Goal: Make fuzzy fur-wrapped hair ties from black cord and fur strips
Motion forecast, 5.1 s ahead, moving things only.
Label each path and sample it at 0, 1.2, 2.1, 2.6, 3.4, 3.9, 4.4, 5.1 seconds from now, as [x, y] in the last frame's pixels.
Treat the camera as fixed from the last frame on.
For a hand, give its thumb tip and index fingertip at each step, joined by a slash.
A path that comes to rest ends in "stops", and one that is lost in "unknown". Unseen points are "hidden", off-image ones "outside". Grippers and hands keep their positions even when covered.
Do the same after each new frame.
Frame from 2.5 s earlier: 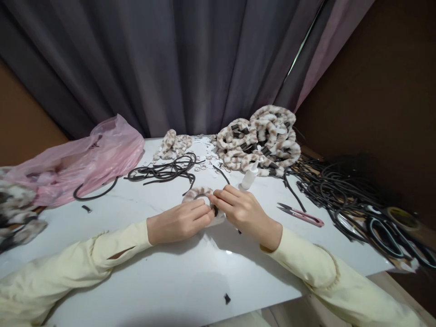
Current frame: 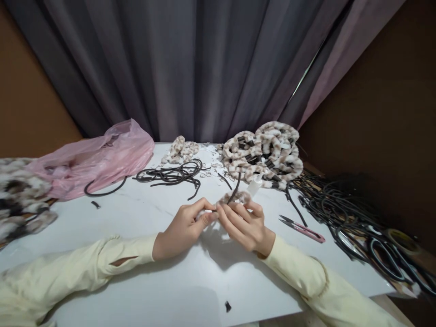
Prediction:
white and brown fuzzy fur hair tie: [230, 205] [212, 204] [214, 194] [214, 190] [221, 201] [206, 200] [210, 202] [215, 191]
black wrapping cord: [234, 192] [205, 196] [209, 206] [214, 192] [220, 190] [207, 186] [211, 193] [208, 200]
left hand: [216, 212]/[215, 217] [211, 184]/[202, 197] [212, 184]/[211, 189] [213, 185]/[211, 186] [222, 195]/[216, 202] [208, 180]/[201, 184] [215, 182]/[207, 189] [215, 183]/[210, 184]
right hand: [222, 218]/[215, 212] [219, 219]/[206, 210] [209, 198]/[215, 214] [226, 194]/[219, 195] [226, 189]/[220, 187] [217, 204]/[208, 192] [213, 196]/[212, 205] [203, 201]/[205, 215]

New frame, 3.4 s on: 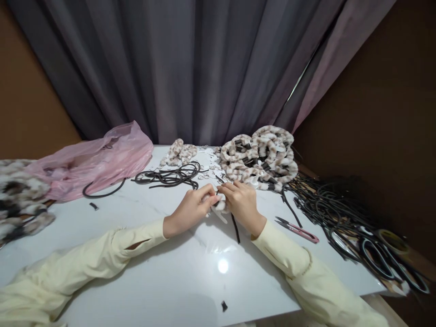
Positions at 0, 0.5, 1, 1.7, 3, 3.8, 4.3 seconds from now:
white and brown fuzzy fur hair tie: [218, 203] [203, 202] [207, 204] [213, 193] [209, 201] [204, 198] [206, 205]
black wrapping cord: [217, 192] [205, 188] [209, 194] [205, 201] [215, 198] [207, 190] [210, 195]
left hand: [219, 196]/[213, 203] [205, 182]/[198, 186] [212, 184]/[204, 191] [212, 185]/[208, 186] [218, 205]/[213, 211] [208, 188]/[200, 189] [212, 189]/[206, 192]
right hand: [223, 191]/[218, 189] [214, 206]/[205, 194] [210, 197]/[210, 206] [200, 202]/[203, 216] [217, 200]/[212, 207] [219, 208]/[208, 199] [213, 197]/[214, 208]

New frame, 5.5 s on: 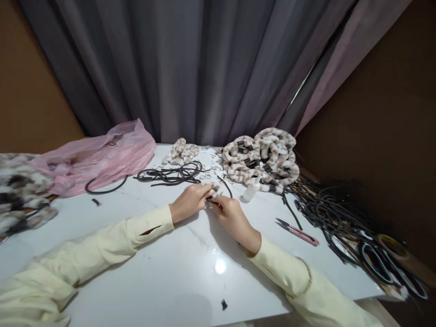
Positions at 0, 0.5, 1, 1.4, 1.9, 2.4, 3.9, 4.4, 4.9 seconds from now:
white and brown fuzzy fur hair tie: [213, 193] [209, 197] [208, 196] [209, 189] [210, 199] [214, 197] [217, 210] [213, 212] [223, 220]
black wrapping cord: [212, 201] [212, 200] [211, 192] [210, 186] [215, 188] [214, 196] [217, 205] [220, 217] [222, 215]
left hand: [209, 193]/[207, 200] [213, 199]/[209, 207] [217, 202]/[211, 208] [211, 181]/[204, 185] [213, 187]/[208, 187] [209, 190]/[208, 198] [217, 208]/[212, 210] [217, 219]/[216, 224] [216, 215]/[218, 219]
right hand: [214, 205]/[209, 208] [217, 202]/[215, 203] [221, 199]/[212, 195] [221, 204]/[211, 196] [212, 193]/[208, 192] [209, 198]/[211, 213] [216, 201]/[218, 205] [218, 215]/[217, 214] [219, 211]/[217, 212]

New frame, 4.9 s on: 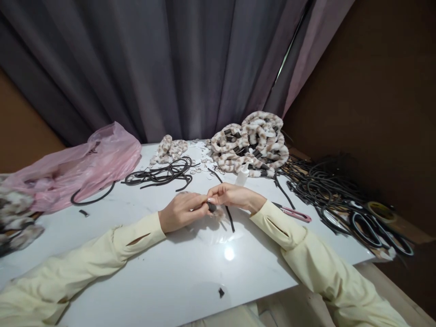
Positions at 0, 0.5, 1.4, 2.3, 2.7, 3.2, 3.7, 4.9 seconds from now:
white and brown fuzzy fur hair tie: [214, 212] [214, 213] [203, 204] [201, 210] [208, 204] [207, 206] [206, 208] [202, 210]
black wrapping cord: [212, 207] [211, 209] [206, 201] [206, 204] [205, 204] [204, 204] stops
left hand: [206, 208]/[208, 211] [206, 214]/[206, 215] [199, 202]/[202, 203] [200, 205]/[199, 200] [199, 207]/[204, 206] stops
right hand: [208, 203]/[208, 205] [206, 204]/[202, 199] [210, 202]/[205, 204] [208, 203]/[203, 198] [210, 199]/[206, 192] [212, 200]/[208, 201] [213, 201]/[206, 202] [211, 205]/[203, 205]

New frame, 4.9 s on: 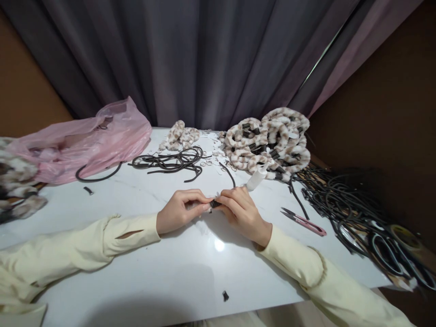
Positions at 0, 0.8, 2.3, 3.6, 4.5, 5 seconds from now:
white and brown fuzzy fur hair tie: [213, 207] [197, 211] [204, 215] [201, 224] [201, 227] [205, 219]
left hand: [210, 206]/[214, 205] [209, 194]/[209, 195] [212, 201]/[211, 205] [213, 197]/[213, 197] [220, 201]/[221, 201] [214, 192]/[212, 197]
right hand: [223, 203]/[215, 202] [216, 207]/[209, 204] [218, 200]/[218, 205] [218, 206]/[212, 198] [216, 206]/[228, 171] [216, 203]/[222, 207]

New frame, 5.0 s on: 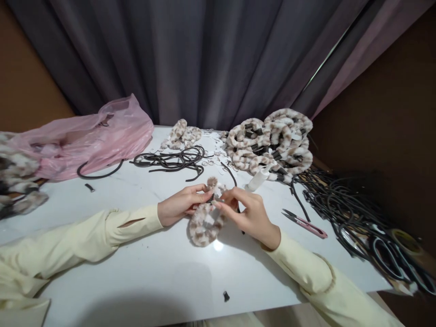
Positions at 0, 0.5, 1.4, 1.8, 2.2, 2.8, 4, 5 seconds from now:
white and brown fuzzy fur hair tie: [206, 219] [210, 222] [210, 229] [213, 228] [214, 228] [212, 234] [208, 233] [212, 229]
black wrapping cord: [213, 199] [212, 200] [207, 207] [215, 206] stops
left hand: [217, 192]/[214, 196] [217, 194]/[217, 197] [211, 210]/[207, 212] [214, 206]/[214, 196] [218, 202]/[215, 202] [219, 207]/[211, 211] [213, 208]/[206, 221] [214, 203]/[206, 216]
right hand: [219, 203]/[224, 207] [224, 205]/[220, 210] [221, 208]/[210, 208] [230, 205]/[215, 206] [230, 206]/[214, 203] [221, 212]/[211, 209] [226, 213]/[213, 210] [230, 205]/[214, 200]

